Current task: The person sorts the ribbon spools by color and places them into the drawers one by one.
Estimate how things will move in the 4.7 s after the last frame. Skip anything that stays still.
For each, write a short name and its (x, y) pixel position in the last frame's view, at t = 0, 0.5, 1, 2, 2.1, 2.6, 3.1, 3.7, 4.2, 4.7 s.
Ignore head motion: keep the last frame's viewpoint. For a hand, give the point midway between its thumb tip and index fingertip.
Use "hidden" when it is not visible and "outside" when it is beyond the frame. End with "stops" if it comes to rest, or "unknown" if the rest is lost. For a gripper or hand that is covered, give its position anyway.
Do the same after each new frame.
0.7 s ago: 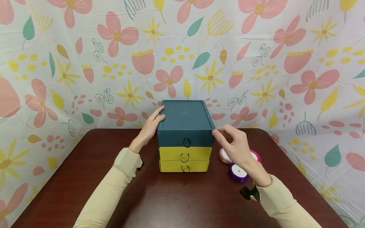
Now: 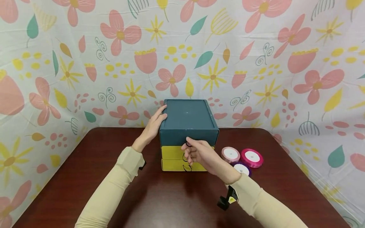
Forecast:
teal drawer with black loop handle: (189, 137) (189, 142) (191, 151) (192, 165) stops
purple ribbon spool: (242, 170) (242, 170) (242, 170) (242, 170) (242, 170) (242, 170) (242, 170) (242, 170) (238, 169) (238, 161)
right hand: (190, 145) (191, 152) (193, 163) (194, 179) (194, 180) (210, 192) (247, 146) (241, 167) (239, 170) (239, 159)

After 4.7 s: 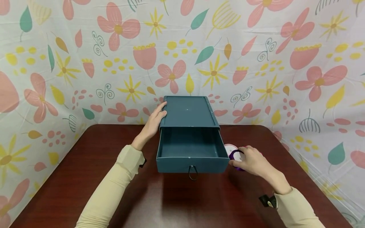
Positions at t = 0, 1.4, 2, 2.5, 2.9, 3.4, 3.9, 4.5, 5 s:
purple ribbon spool: (239, 159) (219, 129) (193, 139) (190, 144) (189, 147) stops
right hand: (240, 157) (217, 127) (193, 139) (189, 143) (190, 141) (202, 154) (197, 199) (196, 178) (196, 175)

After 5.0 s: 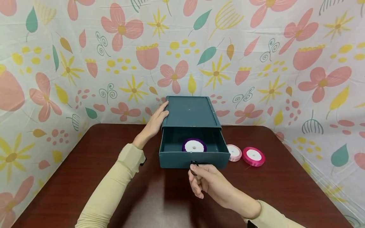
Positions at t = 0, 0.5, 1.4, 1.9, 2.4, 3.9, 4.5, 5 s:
teal drawer with black loop handle: (194, 160) (194, 156) (192, 142) (192, 136) stops
yellow drawer with black loop handle: hidden hidden (186, 151) (186, 151) (186, 151) (190, 156) (192, 169) (193, 179)
right hand: (198, 175) (198, 170) (196, 154) (195, 148) (194, 144) (189, 164) (190, 178) (192, 189)

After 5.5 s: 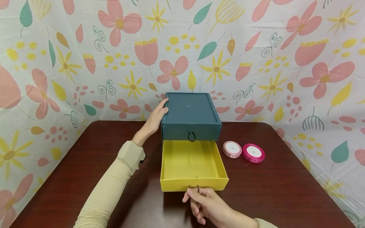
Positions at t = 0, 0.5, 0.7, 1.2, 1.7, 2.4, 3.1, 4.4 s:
light pink ribbon spool: (232, 149) (232, 149) (232, 149) (232, 149) (232, 149) (230, 150) (230, 150) (211, 156)
right hand: (192, 195) (191, 201) (190, 210) (216, 192) (234, 139) (231, 149) (231, 148) (209, 157)

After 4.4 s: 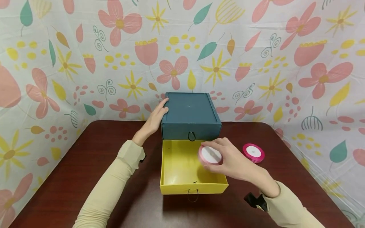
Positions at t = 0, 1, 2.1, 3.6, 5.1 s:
yellow drawer with black loop handle: (193, 189) (193, 189) (193, 189) (192, 187) (191, 162)
light pink ribbon spool: (210, 156) (190, 159) stops
right hand: (209, 157) (189, 160) (182, 211) (191, 196) (191, 169)

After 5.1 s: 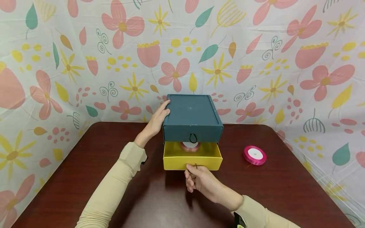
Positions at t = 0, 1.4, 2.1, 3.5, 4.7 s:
yellow drawer with black loop handle: (193, 163) (191, 148) stops
yellow drawer with black loop handle: hidden (187, 161) (187, 161) (189, 165) (189, 188)
right hand: (193, 171) (191, 158) (189, 167) (190, 171) (190, 198)

